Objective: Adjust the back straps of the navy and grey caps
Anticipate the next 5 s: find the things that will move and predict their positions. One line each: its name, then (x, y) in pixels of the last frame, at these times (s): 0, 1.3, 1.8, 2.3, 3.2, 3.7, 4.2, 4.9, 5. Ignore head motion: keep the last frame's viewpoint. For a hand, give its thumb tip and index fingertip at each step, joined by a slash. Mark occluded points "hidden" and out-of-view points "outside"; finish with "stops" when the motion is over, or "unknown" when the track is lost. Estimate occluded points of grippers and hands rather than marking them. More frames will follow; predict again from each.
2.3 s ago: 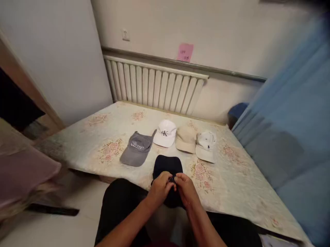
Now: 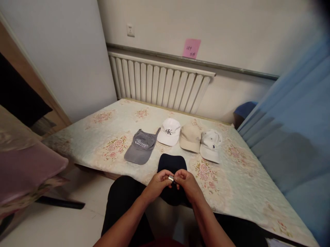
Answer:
left hand: (173, 181)/(174, 176) (172, 181)/(174, 177) (173, 184)/(175, 179) (171, 182)/(172, 177) (172, 183)/(173, 177) (172, 181)/(172, 178) (168, 172)/(168, 174) (169, 178)/(166, 175) (169, 178)/(166, 175)
right hand: (175, 178)/(175, 178) (180, 181)/(178, 179) (178, 182)/(178, 184) (179, 186)/(177, 185) (178, 183)/(176, 185) (176, 181)/(176, 184) (186, 189)/(186, 191) (184, 188)/(183, 186) (182, 187)/(179, 182)

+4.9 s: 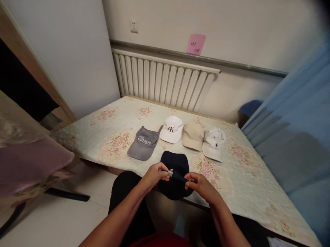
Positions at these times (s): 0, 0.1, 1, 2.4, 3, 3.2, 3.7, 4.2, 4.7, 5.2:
left hand: (171, 174)/(168, 171) (171, 174)/(168, 171) (165, 173)/(170, 167) (168, 180)/(171, 179) (168, 178)/(171, 176) (169, 178)/(171, 176) (169, 178)/(172, 177) (170, 177)/(172, 177) (170, 174)/(172, 177) (168, 183)/(172, 179)
right hand: (186, 184)/(184, 182) (183, 183)/(181, 178) (178, 180)/(177, 175) (178, 184)/(176, 180) (178, 183)/(175, 178) (177, 183)/(174, 180) (177, 182)/(174, 179) (172, 184)/(173, 186) (173, 183)/(175, 186) (172, 184)/(176, 187)

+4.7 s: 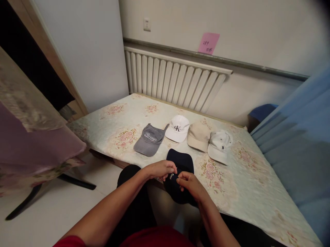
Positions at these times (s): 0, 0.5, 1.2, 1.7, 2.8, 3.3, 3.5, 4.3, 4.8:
navy baseball cap: (180, 174) (180, 174) (180, 174) (181, 174) (180, 176) (180, 174) (179, 174) (184, 173) (195, 174)
left hand: (175, 171)/(177, 174) (172, 179)/(177, 176) (171, 179)/(176, 176) (173, 179)/(178, 175) (171, 178)/(172, 174) (167, 172)/(166, 168) (166, 171)/(165, 167) (168, 167)/(169, 166) (176, 155)/(178, 154)
right hand: (177, 179)/(180, 183) (176, 180)/(180, 183) (175, 179)/(177, 183) (177, 180)/(179, 182) (188, 190)/(185, 188) (196, 186)/(191, 183) (196, 185)/(194, 184) (203, 170)/(203, 169) (212, 151)/(211, 151)

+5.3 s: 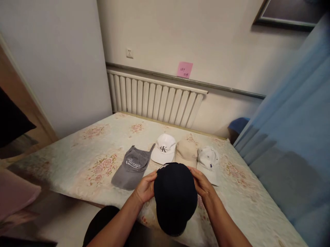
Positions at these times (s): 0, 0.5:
right hand: (190, 169)/(186, 167) (190, 208)/(185, 199)

